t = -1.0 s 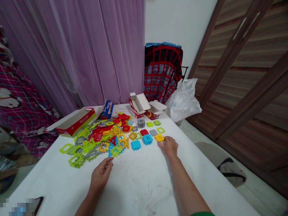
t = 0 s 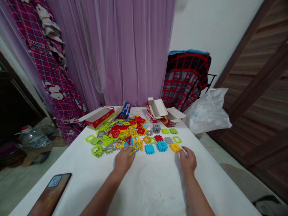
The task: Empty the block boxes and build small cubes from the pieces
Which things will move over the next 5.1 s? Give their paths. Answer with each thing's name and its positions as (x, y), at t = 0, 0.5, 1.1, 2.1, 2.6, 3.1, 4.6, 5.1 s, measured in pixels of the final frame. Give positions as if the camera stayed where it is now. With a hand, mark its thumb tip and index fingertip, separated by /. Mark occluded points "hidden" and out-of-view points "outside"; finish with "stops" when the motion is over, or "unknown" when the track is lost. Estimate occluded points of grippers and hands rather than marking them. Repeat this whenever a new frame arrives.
yellow square frame piece: (136, 144) (136, 144) (143, 156) (146, 150) (147, 150) (175, 143) (175, 146) (176, 146)
left hand: (133, 153)/(135, 151) (135, 148)/(136, 148) (140, 150)/(139, 154) (145, 153)/(142, 155) (146, 152)/(141, 156) (128, 149)/(126, 148) (121, 150)/(120, 150) (121, 151)/(120, 150)
right hand: (182, 151)/(182, 148) (183, 151)/(181, 148) (152, 157)/(150, 148) (151, 154)/(152, 149) (148, 156)/(150, 148) (175, 147)/(179, 146) (177, 151)/(181, 148) (179, 150)/(181, 148)

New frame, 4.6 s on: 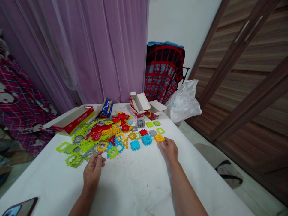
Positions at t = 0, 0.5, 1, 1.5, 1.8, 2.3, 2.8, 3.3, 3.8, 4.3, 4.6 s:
yellow square frame piece: (121, 137) (121, 137) (121, 137) (119, 137) (118, 136) (124, 145) (128, 146) (129, 147) (163, 135) (159, 137) (159, 137)
left hand: (102, 155)/(102, 153) (103, 155)/(102, 153) (106, 153)/(107, 151) (119, 142)/(120, 142) (119, 142)/(120, 142) (123, 149)/(123, 150) (128, 149)/(125, 150) (130, 150)/(127, 152) (107, 158)/(106, 156) (107, 160)/(106, 158) (107, 161)/(106, 157)
right hand: (161, 142)/(164, 138) (162, 141)/(164, 139) (163, 141)/(164, 139) (165, 141)/(165, 139) (165, 141)/(165, 139) (144, 147)/(144, 141) (131, 154)/(134, 144) (132, 154)/(134, 144) (163, 139)/(166, 135) (161, 141)/(163, 137) (161, 141)/(162, 137)

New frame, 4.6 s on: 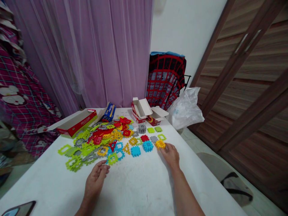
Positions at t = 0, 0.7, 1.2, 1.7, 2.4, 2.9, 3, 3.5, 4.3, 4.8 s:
lime green square block piece: (112, 158) (112, 158) (112, 158) (112, 158) (114, 159) (118, 158) (120, 158) (127, 160) (130, 156) (131, 157)
left hand: (107, 166)/(106, 163) (107, 166)/(106, 163) (107, 166)/(106, 162) (107, 165)/(106, 163) (112, 165)/(113, 159) (113, 157)/(114, 160) (116, 156)/(117, 160) (123, 158)/(123, 163) (128, 161)/(126, 162) (128, 157)/(126, 161)
right hand: (162, 148)/(164, 144) (161, 148)/(165, 144) (161, 148)/(165, 145) (162, 147)/(166, 144) (166, 147)/(167, 145) (163, 147)/(162, 144) (154, 149)/(153, 146) (130, 166)/(130, 155) (135, 158)/(133, 153) (133, 162)/(134, 153)

